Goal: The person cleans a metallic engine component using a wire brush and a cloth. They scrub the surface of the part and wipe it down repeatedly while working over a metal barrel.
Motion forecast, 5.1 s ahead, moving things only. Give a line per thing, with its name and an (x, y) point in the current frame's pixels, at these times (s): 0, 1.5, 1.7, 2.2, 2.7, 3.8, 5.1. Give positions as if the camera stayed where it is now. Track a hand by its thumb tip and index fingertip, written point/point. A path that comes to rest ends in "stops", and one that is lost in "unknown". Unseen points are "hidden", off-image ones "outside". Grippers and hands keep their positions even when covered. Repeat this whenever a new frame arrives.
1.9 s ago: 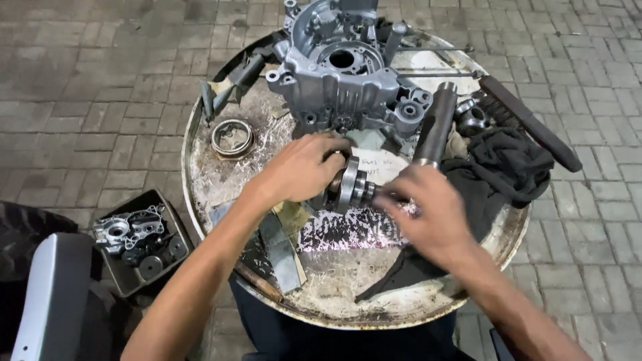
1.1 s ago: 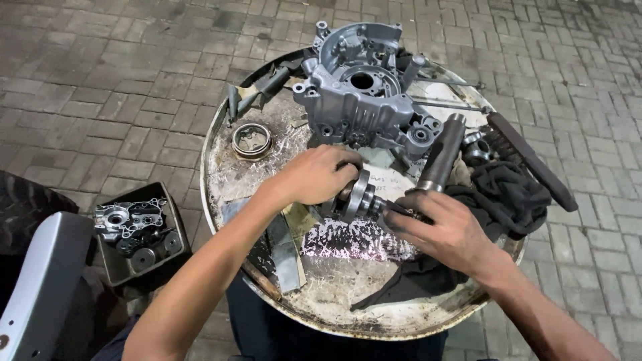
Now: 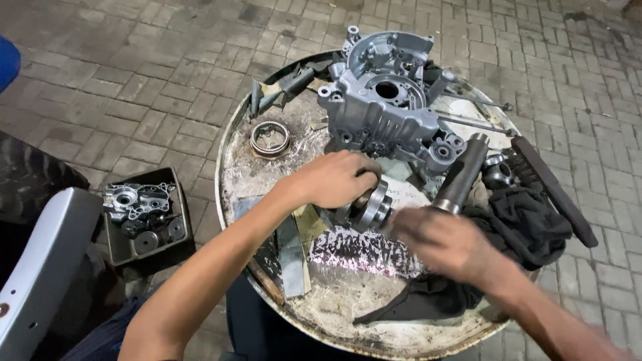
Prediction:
small dark sandpaper piece: (397, 227) (392, 227) (389, 237) (395, 221) (406, 219) (396, 238) (397, 230)
left hand: (379, 180)/(383, 175) (375, 180)/(382, 180) (377, 181)/(383, 178) (376, 182)/(386, 179) (373, 178)/(381, 175) (367, 189)/(381, 179) (367, 186)/(384, 180)
right hand: (398, 236)/(397, 241) (398, 243)/(390, 238) (391, 253)/(387, 248) (403, 237)/(396, 233) (409, 224)/(407, 217) (401, 251)/(392, 251) (401, 246)/(396, 239)

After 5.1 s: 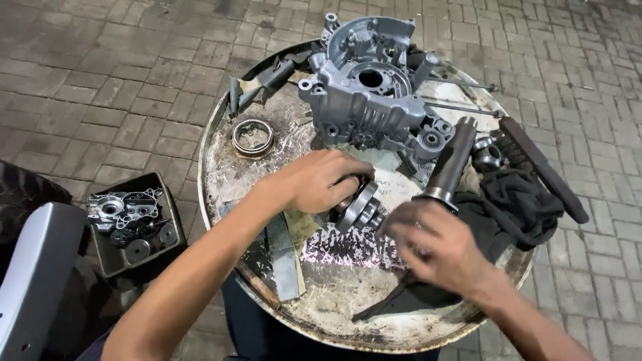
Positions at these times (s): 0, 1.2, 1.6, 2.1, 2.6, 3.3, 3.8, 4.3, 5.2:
small dark sandpaper piece: (390, 223) (394, 221) (386, 229) (387, 232) (385, 237) (387, 232) (394, 221) (421, 205) (418, 211)
left hand: (357, 180)/(373, 173) (354, 179)/(373, 165) (354, 178)/(371, 166) (356, 180)/(374, 171) (355, 180)/(374, 170) (355, 179)/(373, 169) (352, 180)/(373, 166) (353, 184)/(376, 174) (354, 188)/(360, 168)
right hand: (395, 238)/(390, 232) (398, 231)/(396, 228) (395, 241)/(394, 235) (400, 242)/(386, 237) (391, 243)/(374, 241) (394, 248)/(379, 242) (402, 239)/(388, 233) (421, 211)/(412, 207) (410, 214)/(403, 198)

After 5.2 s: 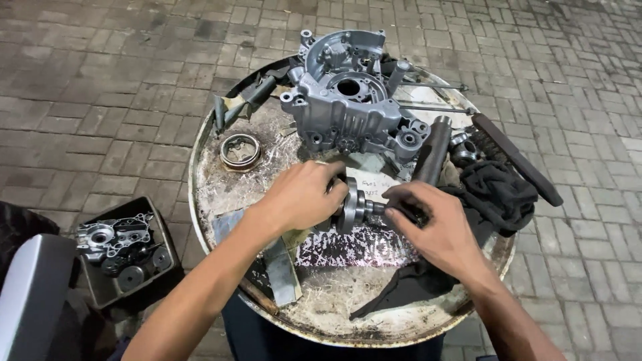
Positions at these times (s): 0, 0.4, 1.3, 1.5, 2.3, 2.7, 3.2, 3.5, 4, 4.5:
small dark sandpaper piece: (403, 207) (393, 197) (397, 207) (387, 212) (386, 220) (391, 211) (389, 218) (381, 231) (403, 212) (383, 224)
left hand: (340, 191)/(344, 172) (339, 192)/(345, 180) (336, 193)/(351, 178) (335, 192)/(349, 178) (339, 191)/(350, 177) (338, 184)/(347, 170) (340, 189)/(349, 175) (342, 191)/(352, 176) (351, 192)/(359, 175) (344, 191)/(353, 176)
right hand: (396, 211)/(388, 196) (387, 201)/(385, 180) (393, 217)/(388, 204) (389, 224)/(379, 209) (390, 236)/(382, 231) (396, 225)/(384, 219) (396, 224)/(387, 225) (385, 243)/(375, 241) (400, 217)/(396, 208) (395, 235)/(382, 234)

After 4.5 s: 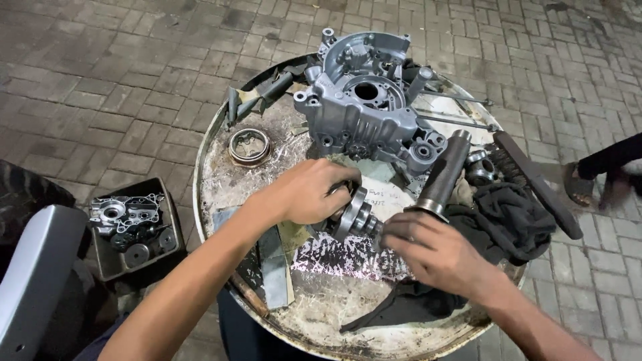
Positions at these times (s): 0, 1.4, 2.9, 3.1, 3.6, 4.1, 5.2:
small dark sandpaper piece: (385, 236) (379, 241) (402, 213) (389, 224) (397, 217) (391, 223) (387, 227)
right hand: (396, 248)/(382, 245) (393, 251)/(375, 248) (408, 219)/(391, 216) (404, 228)/(387, 225) (405, 225)/(389, 221) (407, 228)/(385, 227) (401, 235)/(379, 234)

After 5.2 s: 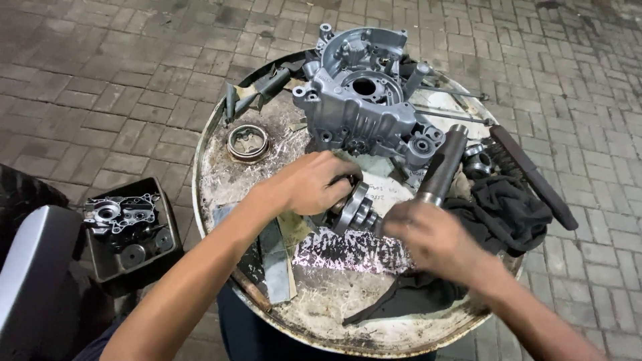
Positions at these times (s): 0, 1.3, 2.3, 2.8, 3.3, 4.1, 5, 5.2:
steel crankshaft with bearing: (351, 207) (351, 208) (352, 204) (352, 205) (352, 205) (343, 212) (350, 222) (351, 221)
small dark sandpaper piece: (387, 221) (391, 219) (394, 216) (393, 215) (390, 217) (410, 214) (398, 229) (397, 230)
left hand: (348, 183)/(360, 173) (346, 188)/(362, 175) (345, 188)/(362, 179) (345, 184)/(360, 175) (344, 185)/(360, 179) (334, 194)/(351, 172) (359, 259)/(349, 195) (360, 259)/(350, 196)
right hand: (401, 229)/(379, 227) (403, 228)/(381, 224) (394, 226)/(389, 219) (391, 227)/(384, 218) (390, 231)/(379, 228) (409, 220)/(401, 213) (390, 225)/(379, 213) (391, 228)/(383, 214)

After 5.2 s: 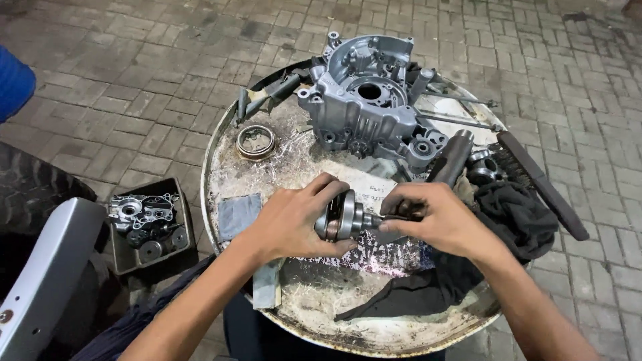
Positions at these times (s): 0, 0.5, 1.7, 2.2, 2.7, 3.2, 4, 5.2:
small dark sandpaper piece: (394, 228) (422, 183) (393, 215) (397, 217) (401, 212) (392, 216) (394, 217) (437, 200)
left hand: (354, 252)/(349, 193) (354, 252)/(348, 192) (358, 242)/(345, 190) (361, 239)/(345, 189) (360, 236)/(344, 186) (357, 241)/(345, 191) (357, 240)/(344, 191) (360, 233)/(343, 184)
right hand: (388, 225)/(381, 211) (413, 194)/(420, 169) (388, 214)/(381, 203) (393, 226)/(385, 214) (397, 202)/(398, 196) (388, 216)/(384, 205) (392, 215)/(387, 214) (445, 194)/(457, 183)

